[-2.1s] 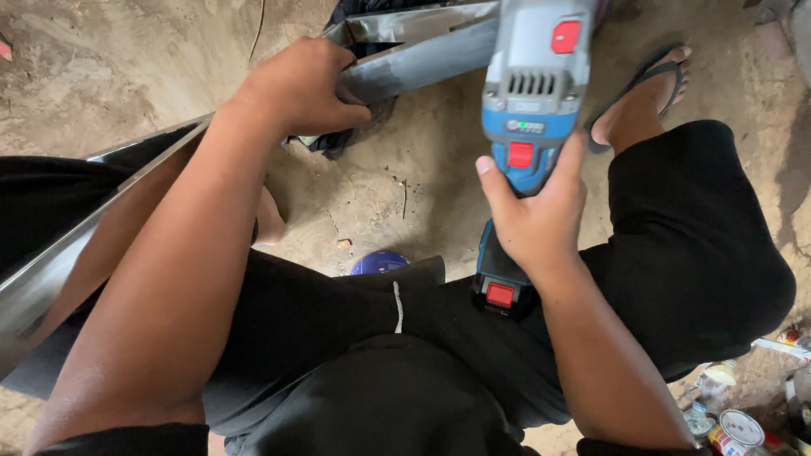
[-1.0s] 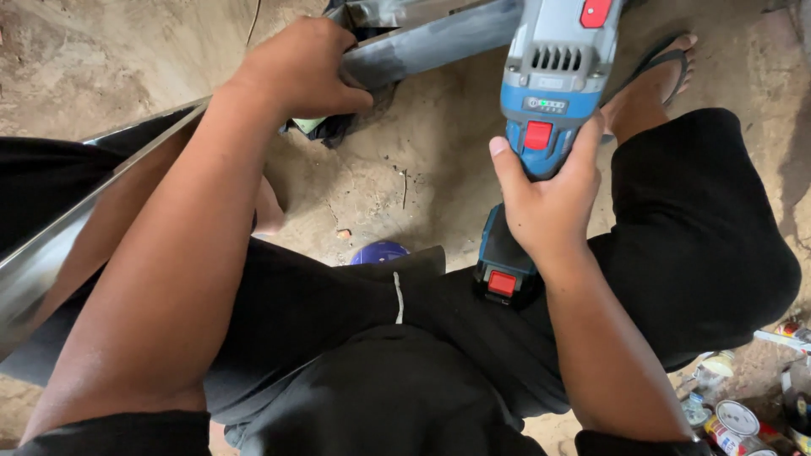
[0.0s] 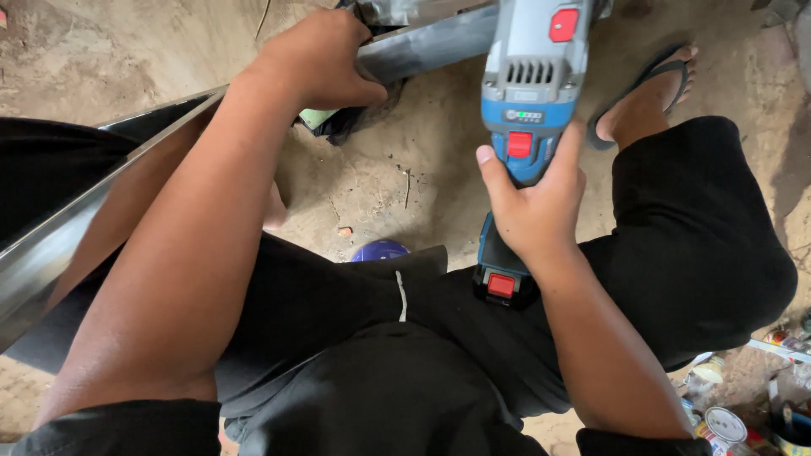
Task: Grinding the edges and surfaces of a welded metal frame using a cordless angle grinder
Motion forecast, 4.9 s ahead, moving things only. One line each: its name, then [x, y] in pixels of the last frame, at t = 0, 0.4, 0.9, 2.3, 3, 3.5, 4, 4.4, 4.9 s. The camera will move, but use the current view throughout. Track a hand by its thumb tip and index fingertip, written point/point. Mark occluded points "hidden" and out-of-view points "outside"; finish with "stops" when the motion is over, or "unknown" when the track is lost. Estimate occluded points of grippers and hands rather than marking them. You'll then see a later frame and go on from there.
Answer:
blue cordless angle grinder: [522, 144] [461, 161] [512, 150] [451, 163] [445, 166] [530, 139] [459, 163] [533, 137] [472, 158]
left hand: [371, 95]/[354, 63] [370, 92]/[354, 65] [371, 92]/[358, 60] [377, 94]/[361, 63] [373, 97]/[355, 61] [371, 93]/[359, 54] [370, 93]/[360, 54] [371, 91]/[360, 51] [368, 91]/[362, 45]
right hand: [487, 154]/[538, 120] [441, 177]/[496, 108] [481, 164]/[524, 138] [431, 180]/[481, 112] [426, 182]/[479, 114] [494, 149]/[552, 110] [441, 178]/[495, 111] [497, 148]/[557, 105] [450, 172]/[504, 107]

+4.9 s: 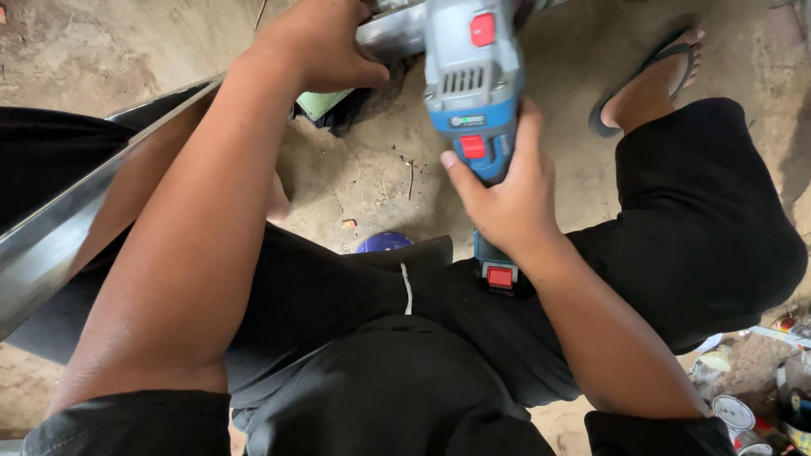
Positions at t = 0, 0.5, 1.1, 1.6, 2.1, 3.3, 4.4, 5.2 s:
blue cordless angle grinder: [476, 146] [524, 130] [477, 149] [533, 133] [496, 144] [505, 142] [536, 131] [522, 133]
right hand: [454, 160]/[509, 93] [492, 142]/[546, 101] [455, 165]/[511, 101] [500, 144]/[562, 93] [469, 158]/[515, 120] [478, 155]/[518, 125] [501, 140]/[550, 103] [489, 144]/[536, 108]

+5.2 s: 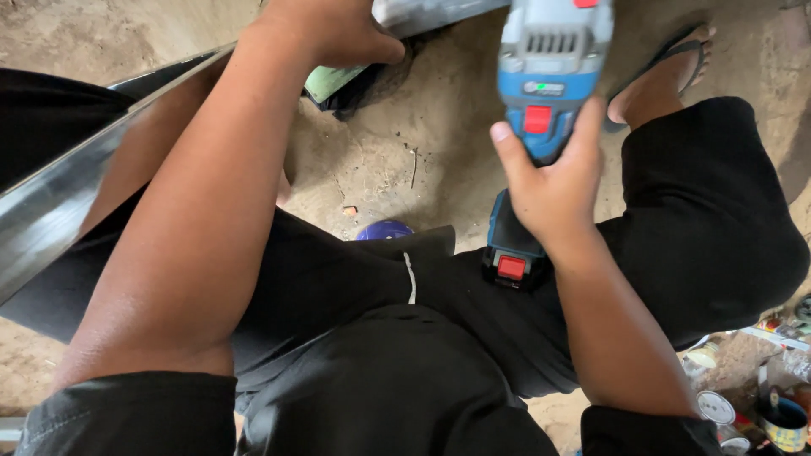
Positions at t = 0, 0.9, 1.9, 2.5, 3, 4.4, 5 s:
blue cordless angle grinder: [539, 122] [548, 118] [630, 124] [726, 125] [571, 129] [518, 126] [550, 118]
left hand: [387, 52]/[369, 21] [385, 54]/[368, 29] [386, 56]/[368, 28] [382, 65]/[375, 18] [384, 58]/[384, 9] [388, 59]/[376, 16] [390, 61]/[385, 14]
right hand: [503, 132]/[555, 96] [509, 129]/[575, 81] [612, 126]/[642, 96] [810, 142]/[750, 64] [600, 132]/[572, 101] [534, 123]/[528, 103] [596, 113]/[559, 86]

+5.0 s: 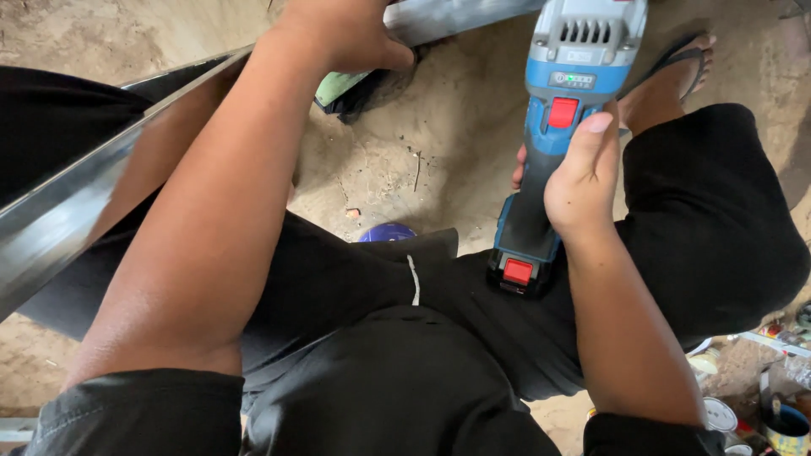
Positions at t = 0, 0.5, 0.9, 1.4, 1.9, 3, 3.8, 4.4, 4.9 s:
blue cordless angle grinder: [559, 119] [528, 127] [538, 125] [544, 122] [513, 135] [543, 129] [530, 131] [512, 128] [559, 112]
left hand: [398, 61]/[394, 14] [397, 54]/[388, 8] [398, 58]/[379, 20] [399, 52]/[377, 20] [396, 55]/[376, 24] [398, 48]/[375, 33] [398, 52]/[375, 31] [401, 48]/[372, 34] [397, 54]/[380, 14]
right hand: [606, 115]/[568, 88] [574, 116]/[528, 115] [583, 116]/[545, 96] [588, 116]/[556, 86] [555, 123]/[522, 110] [588, 120]/[553, 93] [574, 121]/[546, 97] [555, 115]/[524, 95] [610, 103]/[563, 86]

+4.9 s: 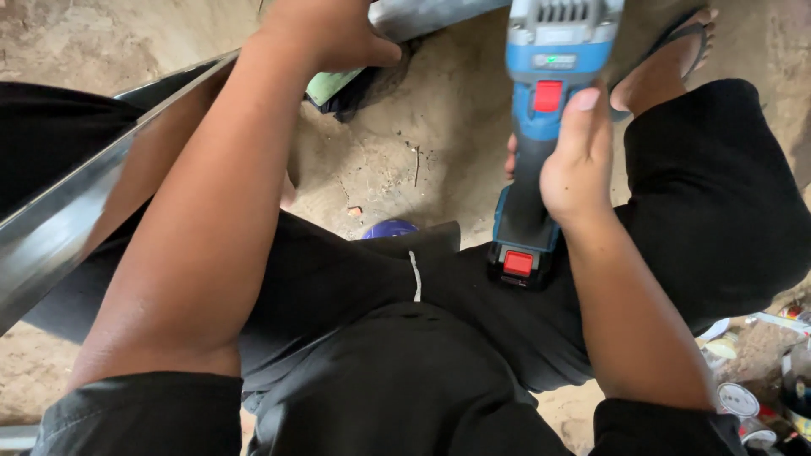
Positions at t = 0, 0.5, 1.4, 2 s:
blue cordless angle grinder: [546, 104] [465, 123] [494, 115] [554, 103]
right hand: [594, 92]/[549, 77] [499, 108]/[483, 86] [536, 98]/[509, 83] [612, 90]/[549, 84]

